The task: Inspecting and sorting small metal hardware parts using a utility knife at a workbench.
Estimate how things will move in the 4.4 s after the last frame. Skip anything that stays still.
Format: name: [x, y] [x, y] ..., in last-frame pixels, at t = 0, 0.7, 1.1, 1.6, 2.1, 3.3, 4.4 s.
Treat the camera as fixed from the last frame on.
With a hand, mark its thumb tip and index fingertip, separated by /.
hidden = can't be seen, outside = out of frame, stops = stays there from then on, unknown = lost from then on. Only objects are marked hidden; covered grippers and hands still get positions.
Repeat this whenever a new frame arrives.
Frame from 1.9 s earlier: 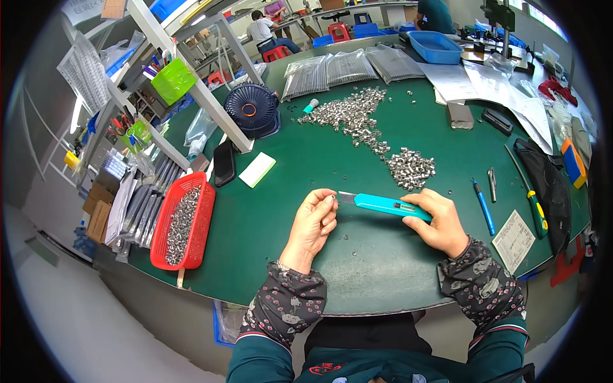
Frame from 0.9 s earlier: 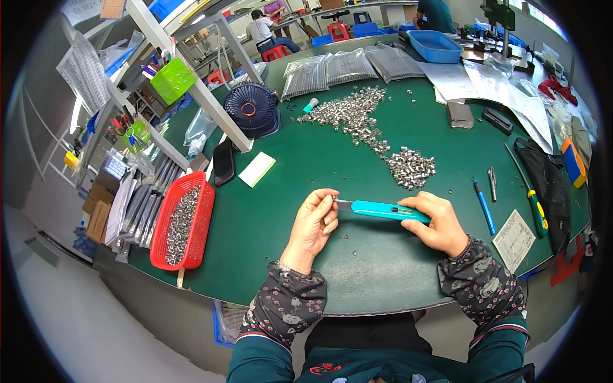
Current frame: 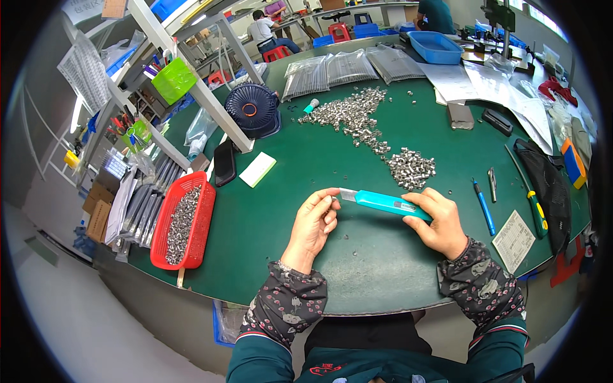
left hand: [328, 197]/[334, 192] [332, 198]/[338, 196] [325, 197]/[334, 196] [325, 195]/[330, 193] [328, 197]/[336, 198] [328, 193]/[335, 207] [326, 196]/[329, 194]

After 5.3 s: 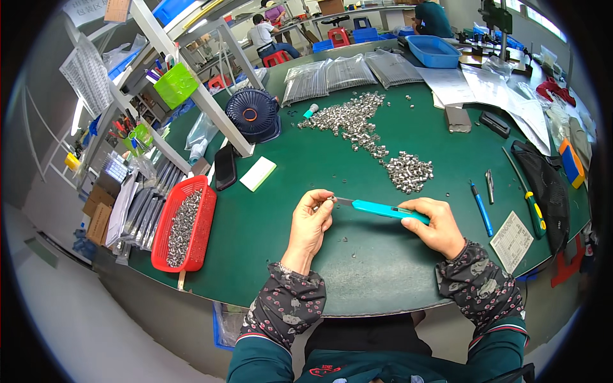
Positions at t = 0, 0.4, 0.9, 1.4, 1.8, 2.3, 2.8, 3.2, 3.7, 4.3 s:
teal utility knife: [383, 210] [383, 213] [383, 210] [392, 190] [396, 175] [413, 166] [414, 162] [410, 169] [385, 211] [384, 212]
handful of small metal parts: [333, 199] [335, 202] [336, 203] [336, 201] [334, 199] [373, 200] [365, 204] [358, 208] [333, 198] [336, 200]
left hand: [330, 200]/[330, 194] [333, 202]/[334, 197] [334, 204]/[336, 199] [331, 202]/[335, 199] [327, 199]/[332, 200] [373, 200]/[375, 203] [403, 194]/[398, 189] [360, 195]/[362, 193] [326, 197]/[333, 193] [328, 196]/[337, 198]
right hand: [405, 222]/[405, 208] [403, 226]/[401, 216] [406, 223]/[406, 206] [418, 209]/[421, 186] [428, 199]/[426, 181] [431, 190]/[436, 169] [433, 190]/[438, 167] [424, 192]/[430, 173] [404, 222]/[406, 215] [404, 223]/[406, 215]

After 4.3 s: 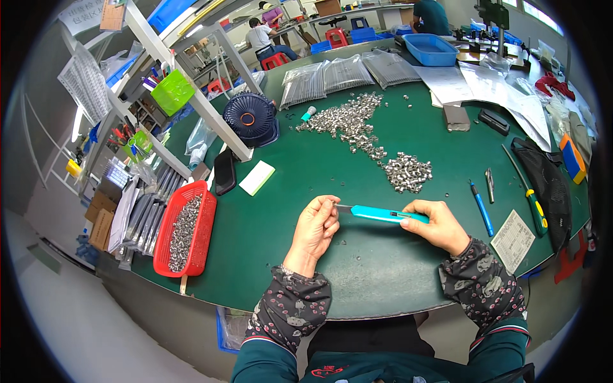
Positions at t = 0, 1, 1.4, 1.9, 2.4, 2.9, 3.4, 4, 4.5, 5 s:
teal utility knife: [382, 214] [383, 213] [382, 214] [386, 205] [384, 210] [384, 213] [384, 209] [380, 215] [387, 201] [384, 210]
right hand: [402, 225]/[405, 216] [401, 226]/[406, 215] [405, 225]/[410, 208] [405, 221]/[411, 202] [403, 224]/[408, 208] [403, 225]/[409, 210] [404, 222]/[409, 207] [401, 227]/[406, 211] [406, 218]/[412, 202] [402, 224]/[407, 211]

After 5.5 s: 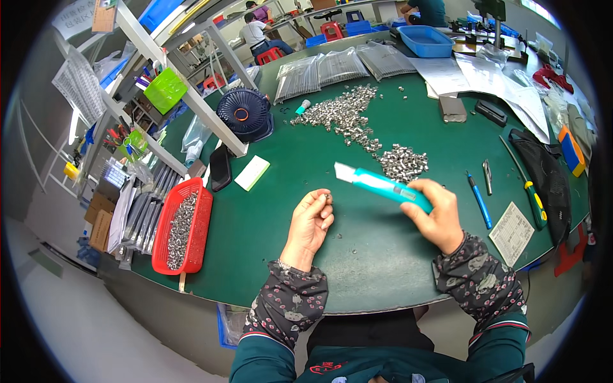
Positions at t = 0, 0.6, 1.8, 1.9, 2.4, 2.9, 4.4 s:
teal utility knife: [384, 188] [408, 155] [380, 201] [380, 202] [386, 189] [383, 196] [381, 202]
left hand: [322, 195]/[326, 194] [388, 186]/[385, 180] [320, 194]/[326, 189] [322, 194]/[328, 188] stops
right hand: [405, 206]/[412, 189] [421, 179]/[430, 168] [400, 214]/[404, 201] [399, 215]/[404, 203] [404, 208]/[409, 194] [402, 212]/[407, 197] [400, 215]/[405, 202]

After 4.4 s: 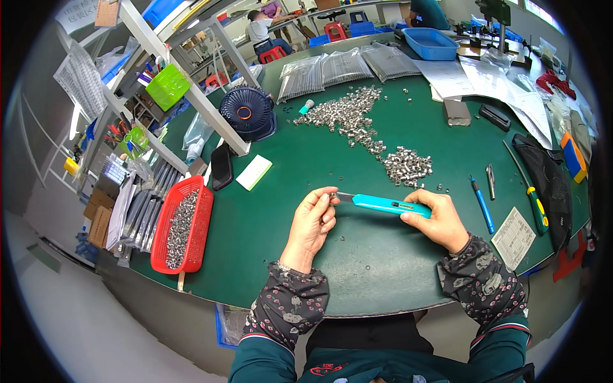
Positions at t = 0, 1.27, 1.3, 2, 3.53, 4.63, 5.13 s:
teal utility knife: [384, 205] [388, 195] [388, 196] [390, 190] [383, 203] stops
right hand: [403, 218]/[408, 205] [408, 213]/[415, 194] [408, 213]/[414, 195] [409, 209]/[416, 192] [404, 215]/[406, 204] stops

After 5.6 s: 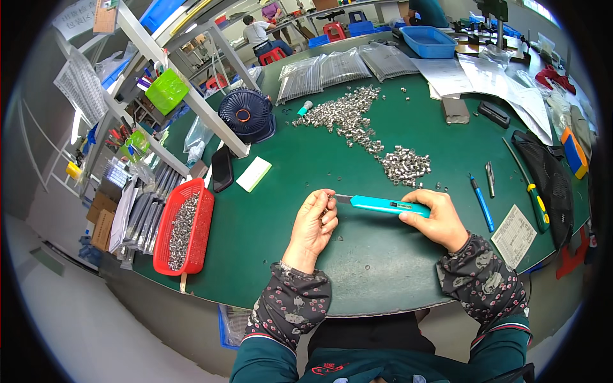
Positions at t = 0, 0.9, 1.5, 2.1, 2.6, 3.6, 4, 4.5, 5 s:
teal utility knife: [382, 205] [384, 201] [383, 204] [387, 192] [382, 207] [385, 202] [383, 203] [384, 206] [404, 175]
left hand: [321, 194]/[330, 193] [324, 194]/[333, 188] [321, 193]/[332, 194] [322, 193]/[334, 198] [322, 194]/[333, 194] [323, 192]/[331, 195] [323, 195]/[332, 198] [329, 195]/[337, 197] [224, 183]/[227, 180]
right hand: [401, 218]/[406, 205] [403, 216]/[408, 203] [401, 218]/[406, 204] [406, 211]/[411, 194] [402, 219]/[406, 204] [404, 216]/[408, 201] [403, 218]/[407, 203] [403, 219]/[407, 203] [422, 193]/[427, 181]

